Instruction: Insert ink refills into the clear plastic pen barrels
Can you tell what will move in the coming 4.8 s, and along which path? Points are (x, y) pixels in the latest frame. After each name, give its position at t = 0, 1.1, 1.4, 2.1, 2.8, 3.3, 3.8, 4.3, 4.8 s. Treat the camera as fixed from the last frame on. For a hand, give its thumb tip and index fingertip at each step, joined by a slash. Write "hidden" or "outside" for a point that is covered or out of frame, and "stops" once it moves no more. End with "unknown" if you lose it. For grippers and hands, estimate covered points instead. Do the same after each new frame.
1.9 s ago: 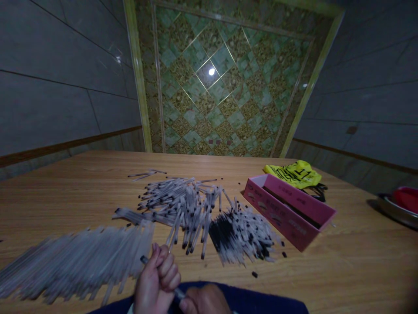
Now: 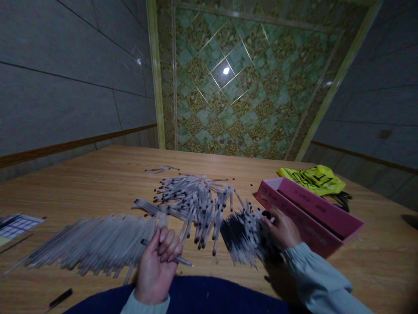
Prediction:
clear pen with black tip: (167, 254) (210, 267) (209, 268) (207, 265) (206, 267) (206, 267) (195, 257) (178, 238) (148, 224)
left hand: (163, 227)/(160, 243) (208, 270)/(214, 266) (206, 269)/(211, 269) (200, 265)/(208, 267) (200, 267)/(207, 270) (200, 267)/(207, 269) (197, 259)/(202, 258) (181, 243)/(192, 231) (152, 229)/(149, 216)
right hand: (264, 218)/(263, 215) (221, 258)/(221, 281) (216, 271)/(219, 277) (217, 268)/(219, 274) (214, 276)/(216, 271) (215, 270)/(214, 271) (231, 255)/(229, 253) (253, 233)/(252, 231) (231, 250)/(226, 243)

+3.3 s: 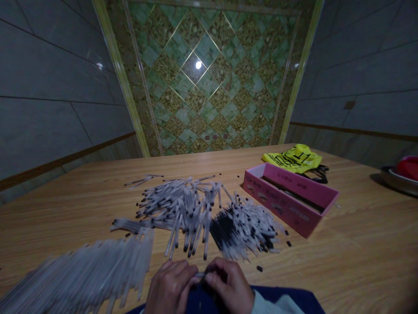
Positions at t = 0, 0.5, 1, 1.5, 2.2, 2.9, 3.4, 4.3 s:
clear pen with black tip: (197, 276) (184, 268) (162, 253) (129, 245) (131, 246) hidden hidden hidden
clear pen with black tip: hidden (206, 243) (206, 243) (206, 243) (210, 239) (191, 251) (204, 262) (196, 266)
left hand: (190, 277)/(198, 278) (186, 269)/(192, 267) (166, 258)/(177, 242) (134, 250)/(129, 236) (131, 253)/(138, 245) (191, 254)/(196, 242) (198, 274)/(206, 260) (194, 268)/(198, 281)
right hand: (205, 277)/(206, 277) (221, 255)/(219, 254) (241, 227)/(241, 224) (222, 250)/(217, 243) (214, 266)/(210, 261) (207, 280)/(205, 280) (216, 253)/(214, 253) (243, 225)/(240, 221)

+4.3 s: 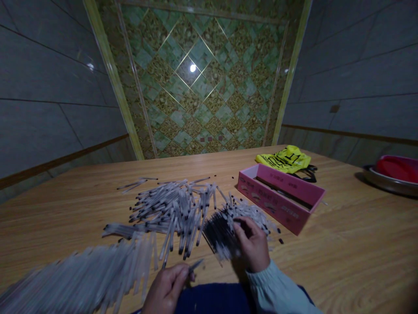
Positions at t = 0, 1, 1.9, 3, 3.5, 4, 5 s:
clear pen with black tip: (191, 268) (167, 261) (179, 263) (180, 263) (180, 263) (171, 260) (145, 254)
left hand: (189, 269)/(193, 282) (166, 256)/(165, 249) (181, 261)/(177, 255) (183, 262)/(178, 257) (182, 261)/(178, 256) (172, 258)/(166, 253) (147, 252)/(142, 242)
right hand: (237, 225)/(234, 221) (197, 281)/(193, 278) (199, 271)/(200, 287) (199, 276)/(201, 286) (195, 283)/(200, 279) (206, 282)/(206, 280) (224, 241)/(223, 237)

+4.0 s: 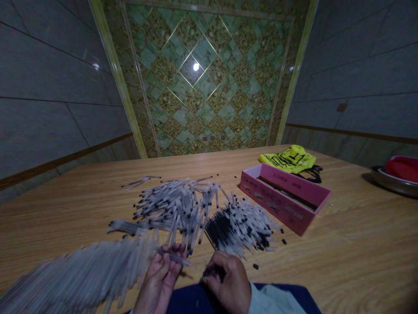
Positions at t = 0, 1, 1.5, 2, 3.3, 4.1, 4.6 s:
clear pen with black tip: (174, 257) (148, 250) (147, 252) hidden (156, 261) (125, 271) hidden
thin black ink refill: hidden hidden hidden hidden (190, 253) (170, 287) (207, 235)
left hand: (175, 255)/(169, 250) (150, 249)/(145, 238) (144, 248)/(140, 239) unknown
right hand: (208, 280)/(208, 278) (227, 240)/(225, 235) outside/(149, 303) (204, 252)/(201, 244) (210, 251)/(210, 250) (193, 292)/(186, 313) (214, 244)/(214, 254)

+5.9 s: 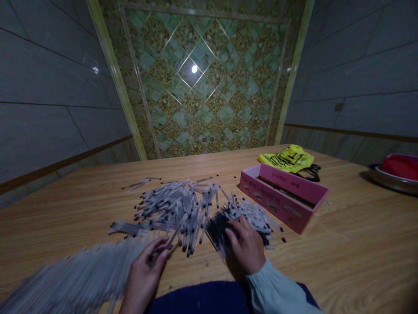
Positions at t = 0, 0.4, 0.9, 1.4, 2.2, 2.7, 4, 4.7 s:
clear pen with black tip: (172, 238) (192, 255) (199, 268) (197, 274) (194, 270) (175, 263) (171, 258) (174, 260)
left hand: (168, 249)/(168, 242) (178, 259)/(185, 253) (184, 270)/(197, 263) (186, 272)/(190, 278) (186, 271)/(189, 278) (177, 265)/(178, 273) (169, 251)/(169, 262) (172, 254)/(171, 260)
right hand: (229, 231)/(226, 227) (208, 249)/(209, 256) (205, 260)/(209, 284) (205, 269)/(209, 287) (203, 264)/(203, 277) (213, 252)/(213, 257) (191, 271)/(194, 282) (193, 274)/(194, 279)

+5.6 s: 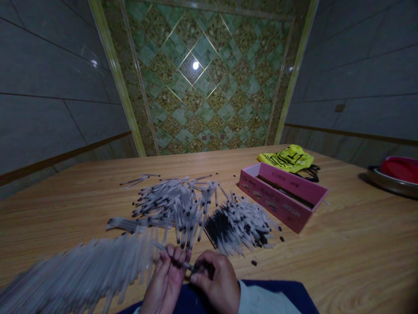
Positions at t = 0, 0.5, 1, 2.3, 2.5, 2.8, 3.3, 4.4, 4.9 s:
clear pen with black tip: (174, 257) (176, 258) (177, 258) (102, 253) (91, 252) hidden hidden hidden hidden
thin black ink refill: hidden hidden hidden (194, 255) (217, 224) hidden hidden hidden hidden
clear pen with black tip: hidden hidden hidden (164, 237) (164, 237) (164, 237) (164, 237) (191, 252) (195, 255)
left hand: (172, 251)/(170, 256) (173, 253)/(174, 249) (175, 251)/(181, 250) unknown
right hand: (189, 276)/(194, 274) (193, 269)/(195, 284) (199, 267)/(202, 263) (210, 254)/(215, 263) (225, 229)/(229, 239) (234, 230)/(236, 234) (246, 211)/(246, 209) (217, 235)/(220, 249) (211, 241)/(216, 262)

